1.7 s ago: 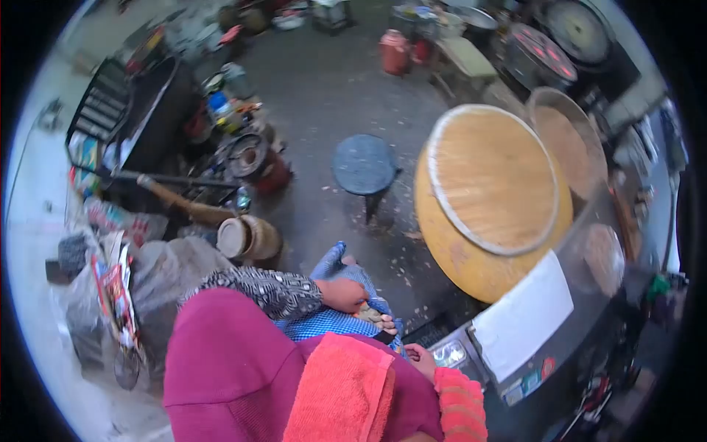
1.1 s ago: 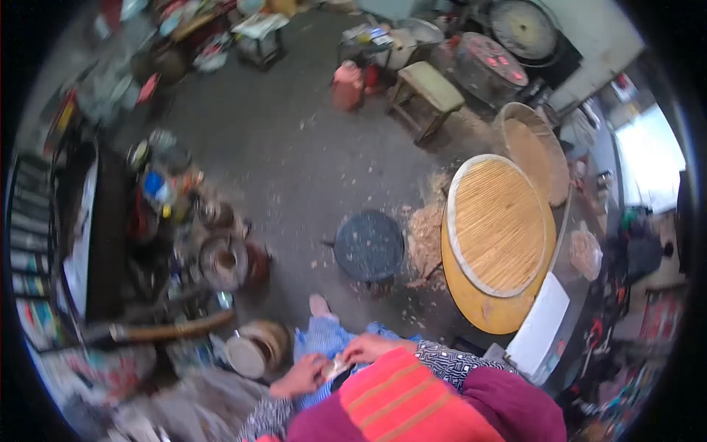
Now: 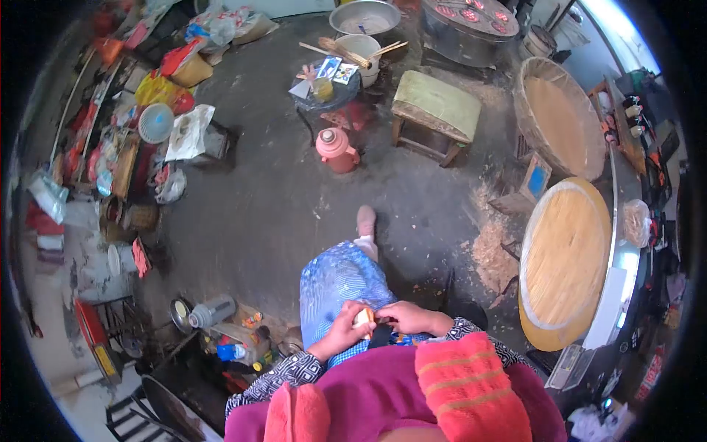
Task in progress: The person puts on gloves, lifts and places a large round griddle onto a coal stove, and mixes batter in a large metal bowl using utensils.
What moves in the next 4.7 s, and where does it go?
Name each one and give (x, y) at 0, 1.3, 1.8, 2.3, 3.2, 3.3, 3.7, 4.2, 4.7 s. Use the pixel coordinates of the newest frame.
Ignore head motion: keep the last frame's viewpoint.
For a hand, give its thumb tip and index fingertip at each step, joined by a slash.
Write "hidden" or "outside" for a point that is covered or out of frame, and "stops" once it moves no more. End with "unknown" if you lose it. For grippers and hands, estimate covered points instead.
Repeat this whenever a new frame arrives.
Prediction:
left hand: (373, 324)/(369, 311) (556, 88)/(554, 80) (554, 63)/(555, 64) (546, 45)/(545, 46) (548, 34)/(542, 34) (543, 27)/(539, 27) (498, 6)/(497, 6) outside (514, 26)/(518, 22)
right hand: (389, 328)/(376, 321) (591, 102)/(586, 95) (561, 66)/(562, 67) (550, 51)/(551, 49) (549, 30)/(549, 26) (545, 26)/(545, 22) (502, 3)/(502, 0) outside (515, 9)/(515, 8)

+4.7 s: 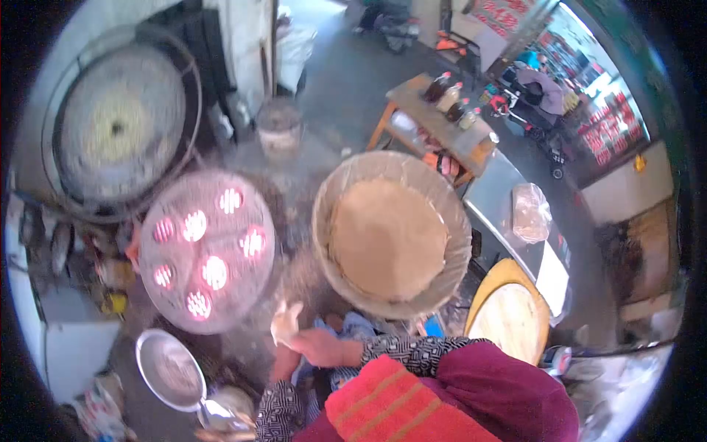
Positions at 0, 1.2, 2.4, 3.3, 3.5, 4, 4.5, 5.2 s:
large round iron griddle with ring handle: (119, 127) (119, 127) hidden (102, 136) (118, 127) (126, 128) (115, 129) (150, 195)
stained brown cloth glove used as a pad: hidden hidden hidden hidden hidden (188, 354) (218, 292) (168, 137)
left hand: (298, 317)/(293, 301) (458, 288)/(457, 286) (252, 331)/(254, 324) (40, 182)/(34, 180) (40, 139)/(37, 142) (49, 128)/(49, 130) (39, 141)/(36, 143) (93, 228)/(91, 238)
right hand: (298, 351)/(293, 346) (389, 361)/(393, 357) (329, 369)/(322, 371) (187, 325)/(189, 324) (164, 331)/(171, 328) (188, 345)/(192, 350) (230, 278)/(223, 282) (172, 120)/(157, 125)

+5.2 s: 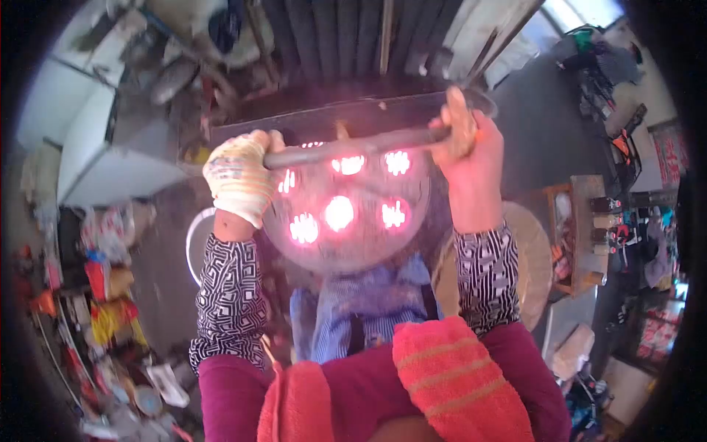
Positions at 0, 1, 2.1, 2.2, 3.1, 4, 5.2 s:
large round iron griddle with ring handle: (345, 119) (341, 186) (342, 162) (336, 166) (337, 147) (345, 161) (339, 149)
stained brown cloth glove used as a pad: (457, 126) (406, 287) (456, 189) (456, 189) (455, 191) (457, 189) (449, 185)
left hand: (278, 145)/(266, 155) (339, 300)/(337, 299) (247, 145)/(251, 154) (249, 137)/(251, 152) (248, 143)/(247, 158) (250, 136)/(248, 150) (252, 123)/(249, 136)
right hand: (474, 113)/(451, 98) (412, 275)/(413, 275) (466, 171)/(457, 180) (463, 173)/(456, 179) (462, 175)/(455, 185) (462, 173)/(459, 182) (456, 168)/(453, 179)

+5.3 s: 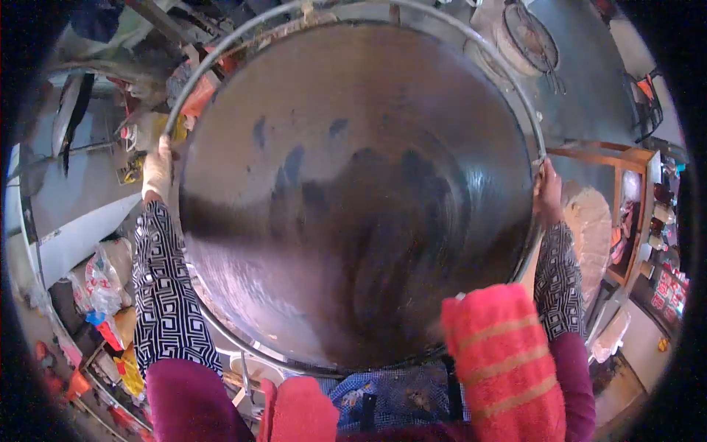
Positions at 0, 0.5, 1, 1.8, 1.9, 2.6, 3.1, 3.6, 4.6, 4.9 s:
large round iron griddle with ring handle: (356, 194) (354, 195) (360, 197) (374, 204) (376, 209) (367, 194) (358, 183) (364, 193) (361, 192) (361, 201)
stained brown cloth glove used as a pad: (538, 186) (541, 198) (540, 205) (537, 198) (539, 204) (544, 190) (546, 188) (547, 176) stops
left hand: (165, 135)/(172, 154) (166, 131)/(172, 143) (168, 118)/(174, 133) (165, 139)/(165, 151) (166, 145)/(170, 157) (165, 138)/(171, 159) (172, 122)/(175, 146) (167, 149)/(177, 169) (162, 148)/(172, 163) (162, 147)/(172, 162)
right hand: (546, 162)/(538, 172) (552, 172)/(542, 184) (555, 178)/(540, 190) (555, 178)/(540, 192) (561, 183)/(542, 197) (558, 169)/(544, 183) (561, 166)/(546, 182) (557, 150)/(545, 169) stops

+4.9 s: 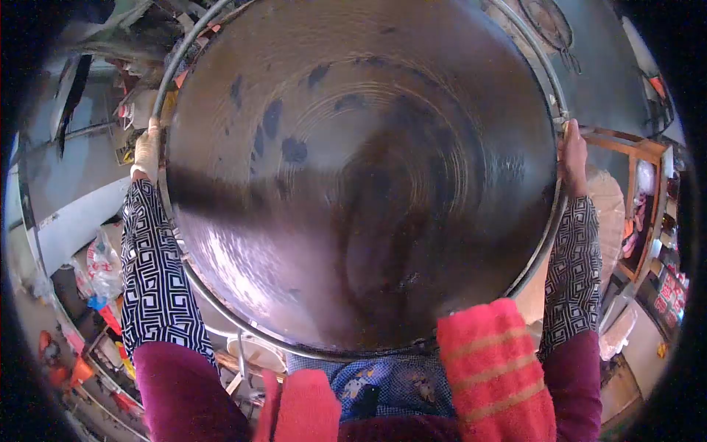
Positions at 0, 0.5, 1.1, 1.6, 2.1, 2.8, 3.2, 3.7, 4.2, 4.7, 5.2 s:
large round iron griddle with ring handle: (361, 164) (351, 161) (355, 161) (360, 170) (361, 166) (364, 167) (359, 169) (357, 164) (346, 166) (377, 159) (371, 166)
stained brown cloth glove used as a pad: (562, 149) (558, 141) (560, 149) (560, 163) (562, 168) (561, 180) (534, 262) (548, 238) hidden hidden hidden
left hand: (153, 116)/(163, 133) (145, 134)/(158, 155) (153, 117)/(162, 139) (153, 112)/(161, 133) (155, 103)/(165, 126) (160, 98)/(172, 124) (153, 136)/(168, 158) (152, 146)/(169, 168) (150, 150)/(177, 163) (149, 147)/(163, 167) (156, 148)/(169, 160)
right hand: (573, 118)/(560, 141) (568, 113)/(557, 134) (570, 122)/(558, 142) (572, 135)/(560, 154) (575, 142)/(562, 160) (579, 155)/(563, 164) (554, 237)/(540, 245) (570, 206)/(553, 213) (521, 276)/(519, 278) (533, 314)/(542, 318) (555, 219)/(563, 218)

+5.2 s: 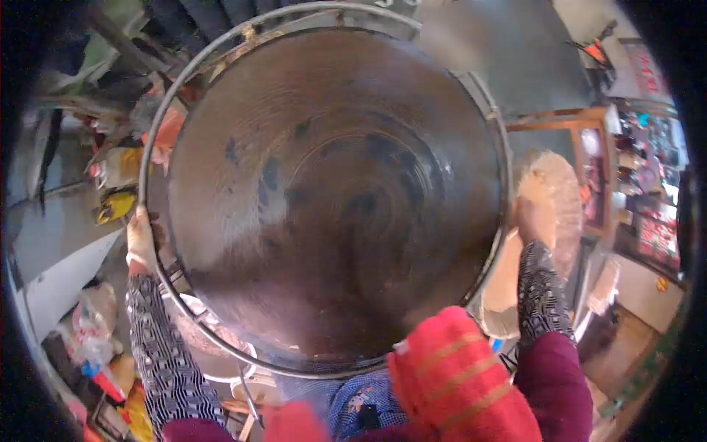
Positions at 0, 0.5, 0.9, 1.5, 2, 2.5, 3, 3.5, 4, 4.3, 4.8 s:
large round iron griddle with ring handle: (335, 197) (344, 196) (328, 190) (325, 180) (326, 183) (329, 186) (336, 175) (318, 193) (313, 185) (317, 179) (304, 193)
stained brown cloth glove used as a pad: hidden (503, 161) (501, 163) (503, 175) (507, 182) (509, 187) (504, 179) (495, 159) hidden hidden hidden
left hand: (139, 205)/(152, 215) (142, 140)/(148, 157) (132, 126)/(131, 142) (151, 108)/(152, 131) (159, 92)/(154, 115) (160, 97)/(155, 118) (148, 116)/(151, 133) (136, 139)/(132, 153) (140, 138)/(135, 155) (138, 130)/(134, 148) (156, 247)/(178, 259)
right hand: (510, 206)/(517, 203) (508, 134)/(494, 141) (511, 137)/(498, 143) (509, 150)/(499, 156) (516, 159)/(505, 158) (515, 166)/(502, 166) (513, 151)/(506, 156) (502, 137)/(497, 148) (510, 128)/(501, 137) (514, 144)/(505, 146) (464, 247)/(459, 246)

